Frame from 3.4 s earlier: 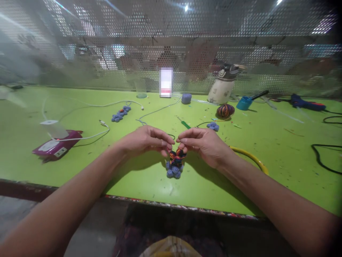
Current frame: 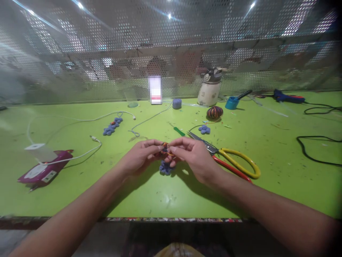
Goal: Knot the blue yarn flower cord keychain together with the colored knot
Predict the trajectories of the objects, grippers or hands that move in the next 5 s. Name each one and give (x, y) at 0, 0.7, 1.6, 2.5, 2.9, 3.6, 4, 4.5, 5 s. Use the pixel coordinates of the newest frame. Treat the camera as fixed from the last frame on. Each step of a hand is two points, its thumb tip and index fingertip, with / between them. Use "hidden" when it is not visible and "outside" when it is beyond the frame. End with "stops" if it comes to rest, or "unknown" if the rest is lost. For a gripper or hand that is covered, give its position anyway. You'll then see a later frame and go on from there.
blue yarn flower keychain with multicolored knot: (166, 160) (166, 160) (166, 162) (166, 162) (163, 162) (154, 160) (155, 159) (150, 158) (153, 156)
green-handled crochet hook: (178, 131) (178, 131) (178, 131) (178, 131) (178, 131) (178, 131) (178, 131) (180, 128) (182, 124)
left hand: (167, 148)/(167, 148) (162, 147)/(168, 146) (170, 154)/(176, 151) (165, 148)/(175, 149) (166, 147)/(175, 150) (164, 147)/(168, 147) (167, 145)/(168, 148) (160, 143)/(165, 143) (164, 141)/(162, 142)
right hand: (168, 148)/(169, 147) (180, 146)/(171, 146) (168, 150)/(165, 155) (185, 129)/(182, 126) (180, 141)/(178, 146) (201, 134)/(203, 137) (193, 131)/(194, 135) (179, 131)/(178, 134) (184, 128)/(183, 131)

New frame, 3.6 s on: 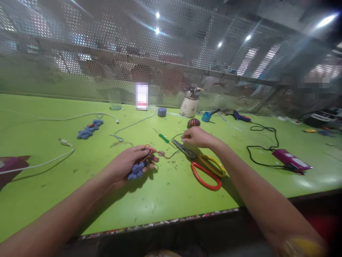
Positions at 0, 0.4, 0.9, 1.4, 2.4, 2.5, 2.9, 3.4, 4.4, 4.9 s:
green-handled crochet hook: (163, 137) (163, 137) (165, 134) (168, 131) (174, 151) (172, 154) (169, 157) (167, 159) (168, 158) (168, 161)
left hand: (152, 153)/(156, 153) (155, 151)/(155, 153) (148, 149)/(152, 149) (152, 147)/(150, 148) (155, 151)/(154, 152) stops
right hand: (184, 141)/(185, 144) (177, 138)/(178, 142) (164, 138)/(163, 140) (171, 135)/(170, 138) (180, 154)/(172, 154) (179, 156)/(170, 154) (176, 160)/(168, 159) (171, 163)/(167, 167) (171, 159)/(166, 164) (171, 162)/(167, 168)

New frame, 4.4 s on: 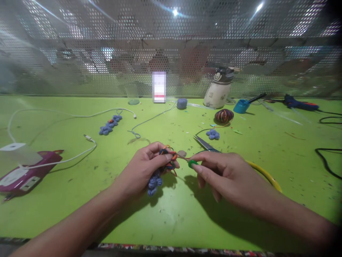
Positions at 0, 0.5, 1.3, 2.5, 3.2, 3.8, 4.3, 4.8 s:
right hand: (196, 167)/(188, 172) (195, 171)/(189, 177) (193, 170)/(182, 169) (191, 169)/(181, 168) (192, 172)/(188, 181) (192, 167)/(185, 172) (191, 168)/(180, 168) (186, 166)/(182, 166)

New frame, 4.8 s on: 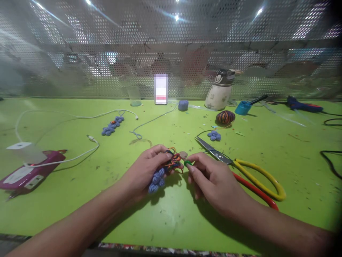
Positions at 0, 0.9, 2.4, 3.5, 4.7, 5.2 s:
blue yarn flower keychain with multicolored knot: (164, 171) (165, 176) (160, 193) (158, 167) (161, 180) (163, 193)
green-handled crochet hook: (187, 163) (189, 165) (201, 182) hidden (197, 143) (198, 163)
left hand: (175, 154)/(171, 157) (179, 163)/(175, 167) (177, 181)/(176, 185) (171, 155)/(169, 155) (182, 174)/(181, 173) (185, 194)/(186, 194)
right hand: (187, 167)/(183, 167) (195, 169)/(191, 175) (205, 180)/(192, 183) unknown

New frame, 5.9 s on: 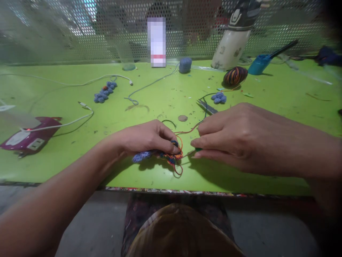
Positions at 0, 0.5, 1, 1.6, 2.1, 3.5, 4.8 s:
blue yarn flower keychain with multicolored knot: (159, 155) (155, 149) (156, 155) (159, 150) (164, 141) (159, 142) (161, 156)
green-handled crochet hook: (197, 149) (204, 130) (188, 144) (187, 133) (186, 124) (199, 132) (191, 154)
left hand: (180, 154)/(180, 158) (180, 146)/(178, 148) (178, 154)/(179, 152) (182, 145)/(179, 131) (183, 135)/(180, 135) (177, 140)/(178, 138) (181, 157)/(186, 155)
right hand: (194, 151)/(213, 157) (198, 138)/(197, 140) (180, 152)/(181, 156) (180, 147)/(185, 151) (179, 131)/(182, 136) (198, 137)/(193, 141) (193, 164)/(183, 163)

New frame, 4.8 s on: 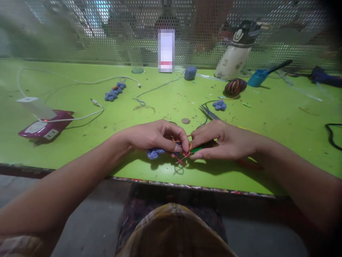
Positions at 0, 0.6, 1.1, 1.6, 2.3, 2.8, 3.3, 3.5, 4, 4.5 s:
blue yarn flower keychain with multicolored knot: (167, 151) (165, 140) (163, 135) (163, 134) (164, 134) (164, 134) (165, 135) (165, 135) (166, 134) (164, 131)
green-handled crochet hook: (194, 151) (196, 134) (195, 129) (196, 125) (199, 125) (200, 125) (200, 126) (202, 127) (205, 124) (202, 124)
left hand: (185, 153)/(189, 152) (184, 138)/(186, 136) (182, 130)/(181, 128) (180, 126)/(181, 124) (181, 126)/(180, 124) (182, 128)/(182, 124) (182, 130)/(180, 127) (183, 130)/(180, 126) (184, 130)/(180, 126) (182, 124)/(177, 123)
right hand: (195, 160)/(186, 159) (195, 140)/(189, 141) (195, 132)/(191, 138) (197, 127)/(193, 133) (201, 127)/(194, 125) (202, 127)/(195, 126) (203, 128)/(198, 129) (204, 128)/(203, 130) (207, 125)/(209, 131) (203, 122)/(201, 129)

